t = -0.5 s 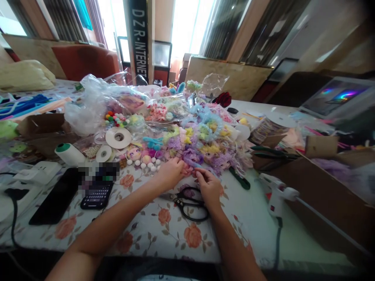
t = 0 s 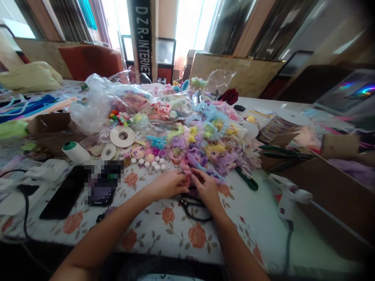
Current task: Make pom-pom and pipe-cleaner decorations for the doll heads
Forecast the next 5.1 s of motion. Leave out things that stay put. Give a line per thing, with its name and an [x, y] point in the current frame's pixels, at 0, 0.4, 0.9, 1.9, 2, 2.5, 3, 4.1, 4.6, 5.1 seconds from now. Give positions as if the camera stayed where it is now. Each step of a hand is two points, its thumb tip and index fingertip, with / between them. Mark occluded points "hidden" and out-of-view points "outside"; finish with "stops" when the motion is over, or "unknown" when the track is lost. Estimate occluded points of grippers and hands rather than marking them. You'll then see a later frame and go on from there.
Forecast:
pink pipe-cleaner piece: [186, 172] [185, 171] hidden hidden hidden [187, 163] stops
purple and blue pipe-cleaner hair: [202, 169] [203, 163] [202, 160] [206, 162] [209, 165] [203, 157] stops
lilac lace doll with yellow-green bows: [183, 139] [183, 139] [183, 139] [183, 139] [184, 138] [183, 125] [194, 122] [187, 126] [179, 126] [180, 126]
left hand: [185, 187]/[183, 187] [173, 185]/[175, 190] [182, 176]/[187, 178] [193, 160]/[200, 156] [199, 157]/[207, 154] [188, 134]/[187, 128] [208, 139]/[207, 136] [203, 144]/[203, 145] [187, 141]/[190, 134] [190, 132]/[192, 132]
right hand: [192, 174]/[190, 170] [196, 173]/[195, 166] [208, 168]/[210, 163] [209, 168]/[208, 165] [206, 168]/[208, 159] [193, 175]/[193, 165] [198, 172]/[195, 167] [195, 174]/[194, 170] stops

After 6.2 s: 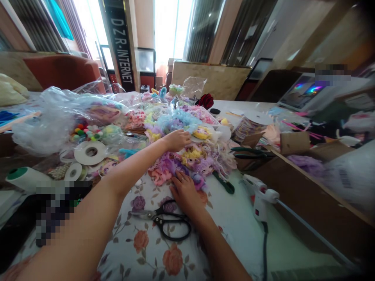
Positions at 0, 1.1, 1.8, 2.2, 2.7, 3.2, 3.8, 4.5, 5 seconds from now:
purple and blue pipe-cleaner hair: [177, 167] [177, 167] [187, 178] [184, 177] stops
doll head with yellow bows and purple lace: [192, 158] [192, 158] [196, 155] [204, 166] [203, 162] [198, 154] [196, 156] stops
left hand: [185, 144]/[187, 145] [178, 142]/[180, 142] [193, 163]/[190, 157] [196, 173]/[201, 163] [198, 167]/[200, 159] [192, 155]/[190, 156] [193, 140]/[200, 133] [193, 143]/[200, 136] [218, 134]/[218, 129]
right hand: [173, 185]/[170, 179] [172, 186]/[170, 179] [202, 170]/[209, 163] [209, 173]/[218, 165] [210, 173]/[217, 165] [200, 172]/[201, 164] [202, 170]/[205, 162] [198, 172]/[199, 163] [193, 176]/[193, 166]

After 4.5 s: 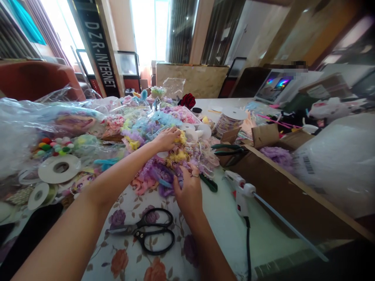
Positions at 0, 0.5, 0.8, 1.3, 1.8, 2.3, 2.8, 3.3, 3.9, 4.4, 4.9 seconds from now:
smartphone with lit screen: [29, 237] [29, 237] [29, 237] [29, 237] [29, 237] [36, 234] [36, 235] [28, 244] [25, 243] outside outside
doll head with yellow hair: [180, 137] hidden hidden hidden [172, 136] stops
left hand: [173, 145]/[180, 137] [197, 133]/[197, 128] [203, 120]/[202, 120] [202, 132]/[201, 126] [159, 197]/[166, 177] [27, 245]/[5, 222] [37, 235]/[19, 215] [25, 260]/outside [34, 254]/outside [106, 218]/[106, 222] [87, 197]/[93, 196]
right hand: [177, 176]/[178, 165] [173, 180]/[171, 170] [170, 183]/[168, 171] [169, 183]/[167, 173] [165, 181]/[167, 172] [164, 180]/[167, 173] [167, 181]/[170, 175] [167, 181]/[171, 175] [167, 181]/[170, 176] [144, 227]/[143, 219] [146, 240]/[144, 219]

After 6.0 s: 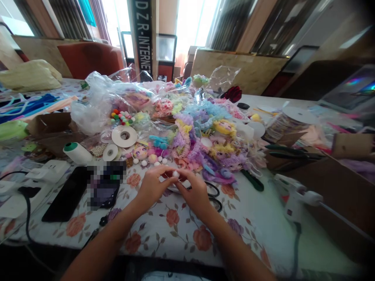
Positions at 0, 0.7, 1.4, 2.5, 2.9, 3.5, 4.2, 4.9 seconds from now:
small white pom-pom: [175, 174] [178, 178] [178, 178] [179, 178] [174, 182] [148, 162] stops
pink pipe-cleaner piece: [186, 165] [186, 165] [186, 165] [186, 165] [186, 165] [186, 165] [184, 164] [188, 155]
purple and blue pipe-cleaner hair: [217, 173] [217, 173] [217, 173] [217, 173] [217, 173] [217, 173] [217, 173] [205, 156]
left hand: [177, 177]/[176, 172] [174, 178]/[175, 179] [172, 178]/[175, 178] [169, 174]/[169, 173] [177, 182]/[177, 179] [147, 163]/[147, 159] [146, 163]/[146, 161] [147, 164]/[146, 162]
right hand: [176, 178]/[176, 172] [181, 179]/[177, 176] [181, 179]/[178, 176] [182, 179]/[180, 176] [177, 183]/[175, 180] [198, 196]/[198, 187] [187, 179]/[185, 170] [188, 171]/[185, 159]

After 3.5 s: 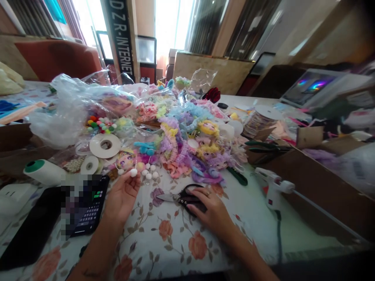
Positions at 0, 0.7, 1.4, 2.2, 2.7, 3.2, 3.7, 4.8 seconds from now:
white hot glue gun: [275, 187] [275, 187] [275, 187] [275, 187] [275, 187] [276, 186] hidden [195, 193]
small white pom-pom: [134, 173] [134, 174] [135, 175] [146, 176] [144, 176] [149, 177] hidden hidden
pink pipe-cleaner piece: [175, 169] [172, 169] [175, 159] stops
purple and blue pipe-cleaner hair: [204, 173] [204, 173] [193, 158] [200, 169] stops
left hand: [132, 173]/[132, 169] [132, 174]/[131, 171] [133, 174]/[131, 172] [144, 178]/[143, 170] [141, 178]/[141, 173] [149, 179]/[147, 174] [155, 187]/[157, 179] [109, 194]/[99, 183]
right hand: [189, 201]/[188, 191] [177, 184]/[174, 174] [177, 176]/[173, 164] [188, 197]/[186, 192] [196, 190]/[193, 188] [261, 189]/[272, 196] unknown

